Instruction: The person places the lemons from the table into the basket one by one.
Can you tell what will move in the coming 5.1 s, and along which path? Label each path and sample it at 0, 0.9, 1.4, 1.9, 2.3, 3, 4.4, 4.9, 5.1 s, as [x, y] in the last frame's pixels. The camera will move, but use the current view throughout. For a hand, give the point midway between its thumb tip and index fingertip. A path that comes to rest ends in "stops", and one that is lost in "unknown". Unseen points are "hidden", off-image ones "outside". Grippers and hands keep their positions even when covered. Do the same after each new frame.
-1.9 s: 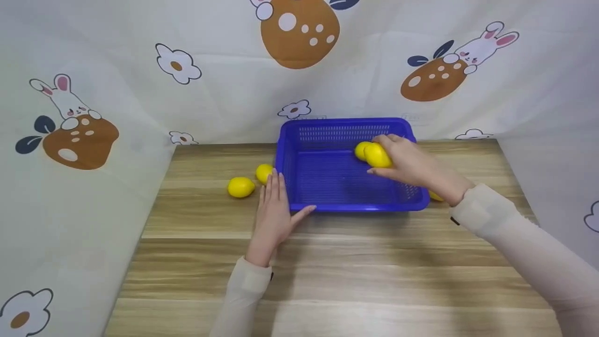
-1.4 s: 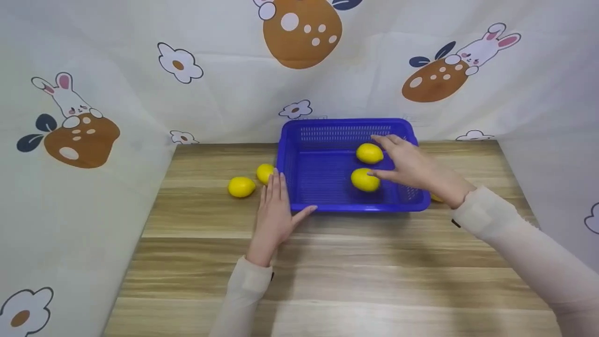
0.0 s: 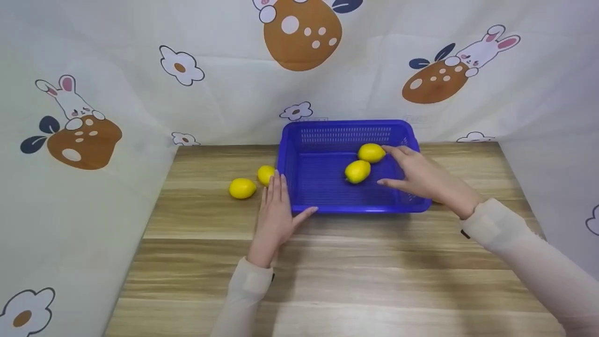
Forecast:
right hand: [377, 167] [383, 174] [393, 178] [401, 180] [406, 182] [416, 183] [432, 187] stops

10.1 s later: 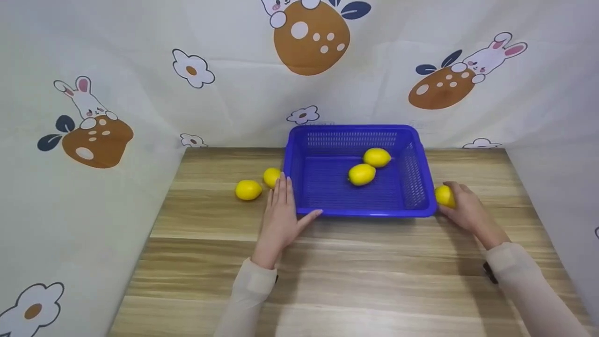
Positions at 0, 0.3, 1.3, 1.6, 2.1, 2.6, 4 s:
yellow lemon: [447, 196] [449, 194] [454, 190] [455, 188] [456, 184] [457, 181] [448, 175]
right hand: [437, 196] [439, 195] [446, 191] [445, 188] [446, 185] [446, 182] [437, 177]

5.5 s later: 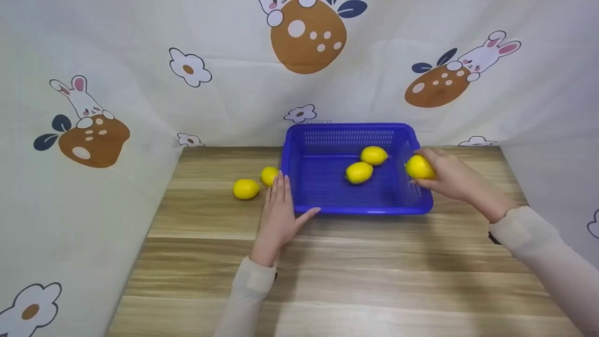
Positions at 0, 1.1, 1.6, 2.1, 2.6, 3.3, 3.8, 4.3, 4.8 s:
yellow lemon: [420, 168] [402, 168] [377, 180] [366, 195] stops
right hand: [410, 171] [391, 172] [390, 168] [392, 168] [394, 170] [400, 175] [404, 181] stops

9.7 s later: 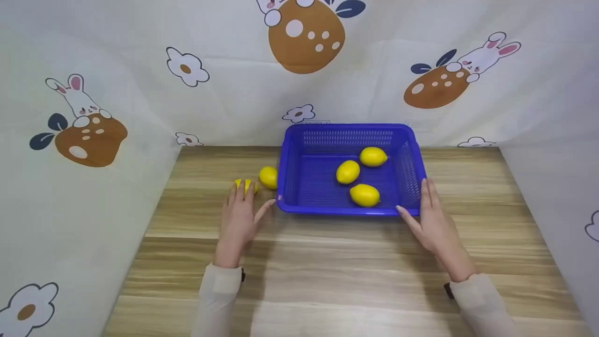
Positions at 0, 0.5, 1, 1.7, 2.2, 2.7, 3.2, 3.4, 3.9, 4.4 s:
left hand: [259, 193] [253, 192] [251, 189] stops

